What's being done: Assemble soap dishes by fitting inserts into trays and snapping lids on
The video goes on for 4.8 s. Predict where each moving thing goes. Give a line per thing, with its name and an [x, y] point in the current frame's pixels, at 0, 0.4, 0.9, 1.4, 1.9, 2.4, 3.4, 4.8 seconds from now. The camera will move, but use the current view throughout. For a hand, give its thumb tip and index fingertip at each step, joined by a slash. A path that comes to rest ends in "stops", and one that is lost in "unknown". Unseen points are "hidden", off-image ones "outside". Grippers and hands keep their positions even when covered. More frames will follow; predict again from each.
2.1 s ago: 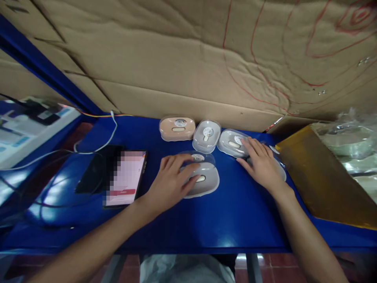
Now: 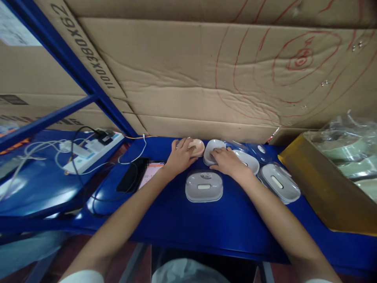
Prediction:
peach slotted soap dish insert: [192, 148] [193, 146] [186, 145] [183, 145] stops
grey slotted soap dish insert: [204, 188] [204, 188] [204, 188] [205, 186] [205, 186] [204, 185] [192, 179] [189, 174]
pale grey slotted soap dish insert: [246, 162] [246, 162] [246, 162] [240, 167] [242, 160] stops
pale grey slotted soap dish insert: [279, 184] [279, 184] [279, 184] [279, 184] [279, 184] [277, 180] hidden [262, 155]
left hand: [196, 158]/[197, 151] [195, 151]/[196, 148] [192, 149]/[196, 143] [205, 191]/[207, 182] [205, 199]/[209, 192] [206, 195]/[208, 191] [202, 227]/[208, 210] [191, 185]/[191, 157]
right hand: [210, 165]/[212, 158] [215, 153]/[213, 150] [236, 161]/[234, 159] [239, 167]/[235, 161] [247, 164]/[244, 158] [270, 189]/[272, 179] unknown

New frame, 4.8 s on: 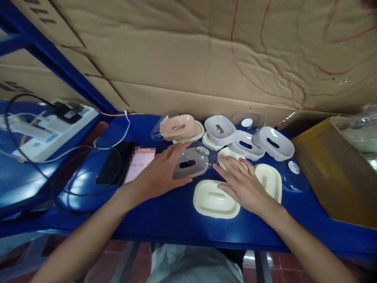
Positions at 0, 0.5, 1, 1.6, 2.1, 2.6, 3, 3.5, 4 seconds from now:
grey slotted soap dish insert: [188, 164] [167, 178] [208, 183] [220, 198] [214, 189] [209, 189] [204, 192] [205, 193] [206, 197]
clear lid with sticker: [199, 154] [199, 154] [199, 154] [199, 154] [199, 154] [199, 154] [195, 160] [196, 161] [206, 191]
cream soap dish tray: [216, 199] [216, 199] [216, 199] [220, 206] hidden hidden hidden hidden hidden
left hand: [190, 176]/[190, 143] [167, 187]/[172, 159] [207, 202]/[211, 174] [218, 222]/[222, 191] [209, 207]/[217, 195] [207, 209]/[211, 194] [186, 173]/[196, 161] [195, 171]/[191, 158] [205, 218]/[202, 192]
right hand: [219, 184]/[212, 167] [219, 186]/[211, 170] [236, 180]/[226, 170] [231, 221]/[220, 189] [228, 205]/[218, 194] [225, 207]/[215, 200] [225, 203]/[214, 195] [227, 194]/[217, 175] [224, 197]/[213, 180]

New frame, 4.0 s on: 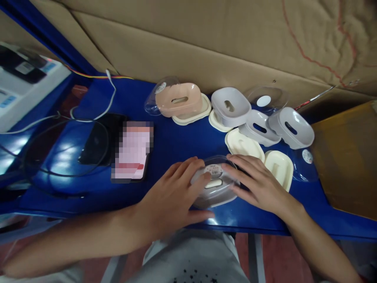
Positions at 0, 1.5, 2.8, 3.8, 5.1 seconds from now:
grey slotted soap dish insert: [213, 185] [199, 143] [186, 136] stops
pale grey slotted soap dish insert: [260, 129] [260, 129] [230, 164] [235, 145] [235, 145]
pale grey slotted soap dish insert: [292, 127] [292, 127] [292, 127] [292, 127] [247, 185]
clear lid with sticker: [213, 178] [200, 140] [187, 134] stops
cream soap dish tray: [244, 148] [245, 150] [226, 178] hidden hidden
cream soap dish tray: [277, 171] [277, 171] [277, 171] [278, 180] [225, 187]
left hand: [210, 205]/[209, 179] [194, 156]/[198, 142] [211, 180]/[218, 165] [214, 197]/[223, 189] [211, 197]/[205, 193]
right hand: [231, 185]/[221, 166] [243, 163]/[244, 146] [238, 185]/[229, 179] [284, 174]/[273, 162] [256, 205]/[248, 192]

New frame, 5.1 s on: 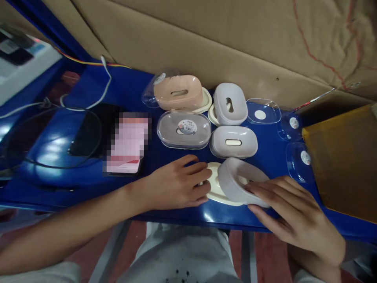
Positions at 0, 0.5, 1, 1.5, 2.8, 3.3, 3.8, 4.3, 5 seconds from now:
pale grey slotted soap dish insert: [234, 142] [234, 142] [234, 142] [234, 142] [234, 142] [234, 142] [242, 146] [285, 123] [300, 139]
pale grey slotted soap dish insert: [245, 182] [227, 180] [225, 178] [226, 181] [227, 188] [293, 173] stops
clear lid with sticker: [300, 163] [300, 163] [300, 163] [284, 161] [228, 187] [296, 170] stops
cream soap dish tray: hidden hidden hidden hidden hidden hidden [237, 156] [238, 163] [246, 165]
cream soap dish tray: [223, 184] [230, 187] hidden hidden hidden hidden hidden hidden hidden
left hand: [208, 195]/[202, 190] [208, 190]/[211, 188] [206, 190]/[209, 185] [208, 195]/[212, 182] [210, 208]/[220, 179] [213, 181]/[228, 175] [211, 190]/[224, 187] [191, 144]/[198, 132] [228, 158]/[233, 147]
right hand: [253, 203]/[245, 190] [225, 205]/[216, 196] [257, 172]/[251, 160] [275, 171]/[283, 149] [237, 203]/[227, 188] [243, 178]/[240, 157] [243, 157]/[239, 149] [276, 141]/[275, 130] [262, 130]/[257, 120]

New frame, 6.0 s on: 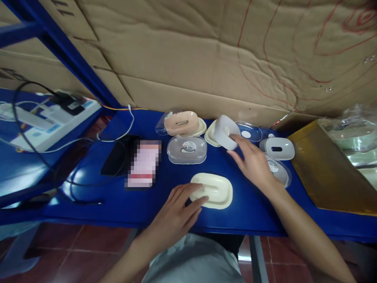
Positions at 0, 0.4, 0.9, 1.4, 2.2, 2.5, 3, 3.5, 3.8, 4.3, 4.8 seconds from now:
pale grey slotted soap dish insert: [227, 132] [218, 185] [212, 184] [219, 193] [217, 173] [217, 175] [216, 175] [216, 177] [216, 177] [218, 177] [219, 179]
clear lid with sticker: [248, 132] [248, 132] [248, 132] [248, 132] [248, 132] [248, 132] [243, 130] [224, 177] [220, 176] stops
cream soap dish tray: [211, 191] [209, 194] [210, 196] [218, 203] [215, 182] hidden hidden hidden hidden hidden hidden
left hand: [195, 206]/[207, 199] [201, 211]/[202, 177] [200, 199]/[201, 179] [206, 205]/[214, 187] [205, 183]/[212, 179] [209, 190]/[210, 183] [212, 186]/[215, 169] [209, 194]/[218, 168] stops
right hand: [229, 153]/[228, 138] [239, 199]/[228, 193] [217, 206]/[215, 184] [226, 214]/[221, 200] [224, 191]/[217, 181] [235, 171]/[228, 160] [240, 142]/[240, 141] [237, 198]/[248, 170] [232, 192]/[226, 175] [229, 191]/[224, 174] [229, 193]/[228, 171]

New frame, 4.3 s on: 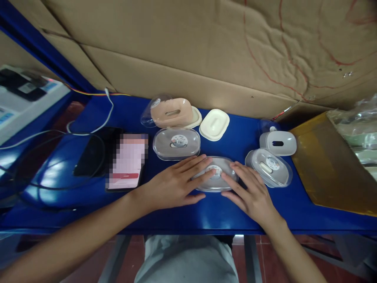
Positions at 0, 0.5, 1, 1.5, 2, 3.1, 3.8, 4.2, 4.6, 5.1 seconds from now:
peach slotted soap dish insert: [172, 112] [172, 112] [172, 112] [172, 112] [172, 112] [172, 112] [172, 112] [172, 112] [179, 110] [223, 161]
pale grey slotted soap dish insert: [214, 177] [216, 179] [217, 179] [218, 178] [220, 177] [229, 187] [248, 136] stops
clear lid with sticker: [215, 174] [217, 176] [218, 177] [219, 176] [221, 174] [231, 184] [249, 133] stops
cream soap dish tray: [214, 125] [214, 125] [214, 125] [214, 125] [214, 125] [214, 125] [214, 125] [220, 158] [221, 157] [230, 174]
left hand: [203, 191]/[217, 172] [204, 194]/[216, 170] [203, 192]/[219, 175] [202, 189]/[219, 175] [203, 186]/[219, 173] [205, 193]/[222, 181] [191, 162]/[199, 153] [175, 138]/[182, 132] [188, 114]/[186, 112] [226, 176]/[235, 170]
right hand: [226, 191]/[221, 174] [226, 192]/[226, 172] [228, 196]/[227, 178] [228, 195]/[229, 178] [226, 195]/[231, 173] [227, 204]/[239, 188] [213, 143]/[214, 126] [223, 168]/[227, 170] [223, 174]/[220, 171] [240, 189]/[241, 170]

